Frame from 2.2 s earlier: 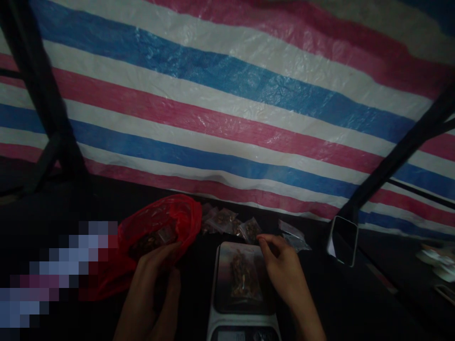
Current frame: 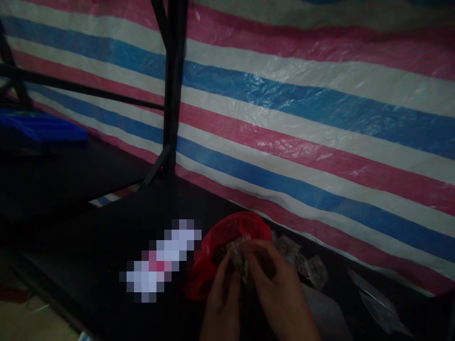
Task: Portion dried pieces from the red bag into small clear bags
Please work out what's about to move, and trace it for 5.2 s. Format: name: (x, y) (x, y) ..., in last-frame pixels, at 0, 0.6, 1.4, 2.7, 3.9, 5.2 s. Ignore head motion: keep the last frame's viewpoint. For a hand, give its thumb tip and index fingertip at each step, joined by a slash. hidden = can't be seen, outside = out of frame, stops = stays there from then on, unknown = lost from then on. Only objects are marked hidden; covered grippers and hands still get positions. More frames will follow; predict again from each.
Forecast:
small clear bag of dried pieces: (242, 261) (325, 325) (322, 328) (286, 303) (272, 284) (340, 280)
left hand: (233, 266)/(233, 253) (259, 288)/(257, 257) (267, 290)/(259, 258) (282, 291)/(278, 292) (257, 280)/(252, 275) (265, 300)/(268, 278)
right hand: (246, 250)/(243, 244) (337, 294)/(329, 312) (366, 300)/(347, 291) (294, 284)/(287, 273) (269, 275)/(263, 266) (397, 317)/(383, 303)

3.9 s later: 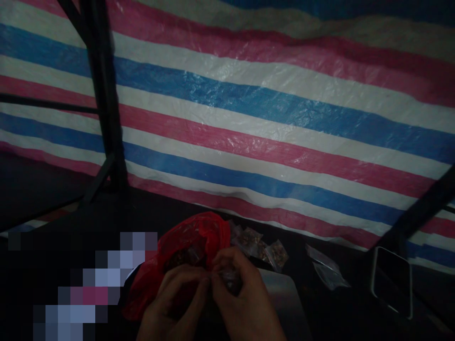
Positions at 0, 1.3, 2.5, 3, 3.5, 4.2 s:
small clear bag of dried pieces: (224, 280) (294, 259) stops
small clear zip bag: hidden (335, 278) (144, 285) (168, 279) (146, 284) (161, 281)
small clear scoop cup: (196, 254) (196, 254) (194, 253) (200, 266) (199, 272) (203, 264)
red plastic bag: (185, 253) (185, 253) (185, 253) (185, 253) (194, 263) (191, 267)
left hand: (205, 281)/(204, 277) (216, 299)/(220, 275) (152, 279)/(146, 272) (172, 281)/(171, 278) (180, 272)/(165, 262) (166, 275)/(170, 270)
right hand: (215, 273)/(209, 266) (335, 277)/(327, 268) (194, 253)/(192, 243) (214, 278)/(196, 261) (208, 287)/(194, 266) (203, 272)/(193, 255)

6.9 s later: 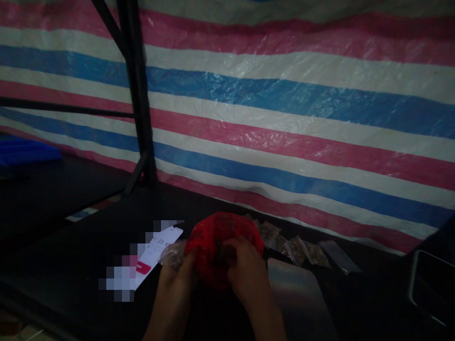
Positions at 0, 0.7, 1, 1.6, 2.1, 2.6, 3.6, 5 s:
small clear zip bag: (173, 256) (194, 258) (203, 263) (200, 263) (195, 261) (190, 249) (187, 249) (185, 265)
small clear scoop cup: (227, 254) (223, 245) (217, 255) (213, 252) (230, 252) (229, 248) (242, 234) (229, 254)
left hand: (201, 246)/(193, 243) (208, 252)/(204, 251) (213, 260)/(214, 254) (213, 259)/(214, 244) (214, 259)/(204, 244) (205, 244)/(203, 236) (197, 241)/(192, 229) (189, 262)/(175, 230)
right hand: (236, 265)/(221, 245) (227, 260)/(215, 237) (223, 267)/(204, 246) (227, 252)/(199, 241) (243, 260)/(229, 243) (238, 256)/(228, 239) (243, 242)/(237, 228) (216, 263)/(214, 246)

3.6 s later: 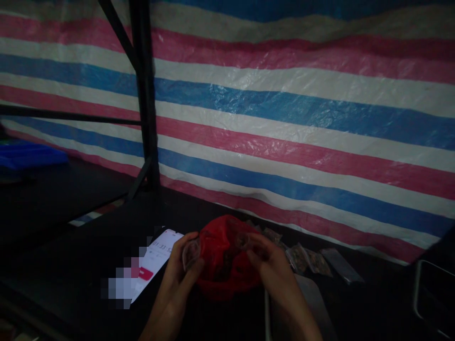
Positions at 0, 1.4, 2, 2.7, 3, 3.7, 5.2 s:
small clear zip bag: (191, 256) (188, 272) (254, 272) (208, 292) (195, 287) (192, 281) (203, 270)
small clear scoop cup: (244, 242) (232, 262) (233, 259) (235, 255) (233, 257) (240, 287) (228, 257)
left hand: (200, 248)/(195, 235) (192, 269)/(179, 236) (250, 288)/(238, 253) (222, 288)/(209, 274) (218, 280)/(187, 276) (213, 290)/(184, 274) (211, 272)/(208, 255)
right hand: (245, 250)/(239, 235) (219, 271)/(217, 253) (278, 259)/(265, 260) (251, 247)/(242, 243) (232, 262)/(225, 250) (252, 301)/(233, 282) (232, 267)/(225, 249)

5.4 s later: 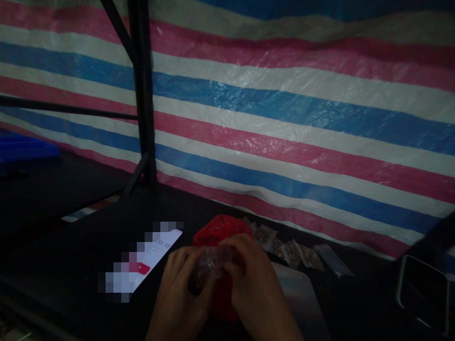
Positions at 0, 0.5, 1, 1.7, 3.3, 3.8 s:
small clear zip bag: (203, 268) (187, 263) (187, 262) (194, 269) (183, 255) (204, 269)
small clear scoop cup: (222, 255) (220, 239) (218, 258) (214, 251) (221, 261) (216, 259)
left hand: (210, 266)/(211, 256) (196, 254)/(189, 249) (204, 264)/(195, 257) (203, 265)/(202, 257) (198, 246)/(198, 248) (216, 264)/(218, 256)
right hand: (229, 266)/(211, 254) (234, 250)/(212, 235) (226, 270)/(211, 257) (222, 262)/(213, 244) (228, 266)/(219, 253) (230, 263)/(210, 253)

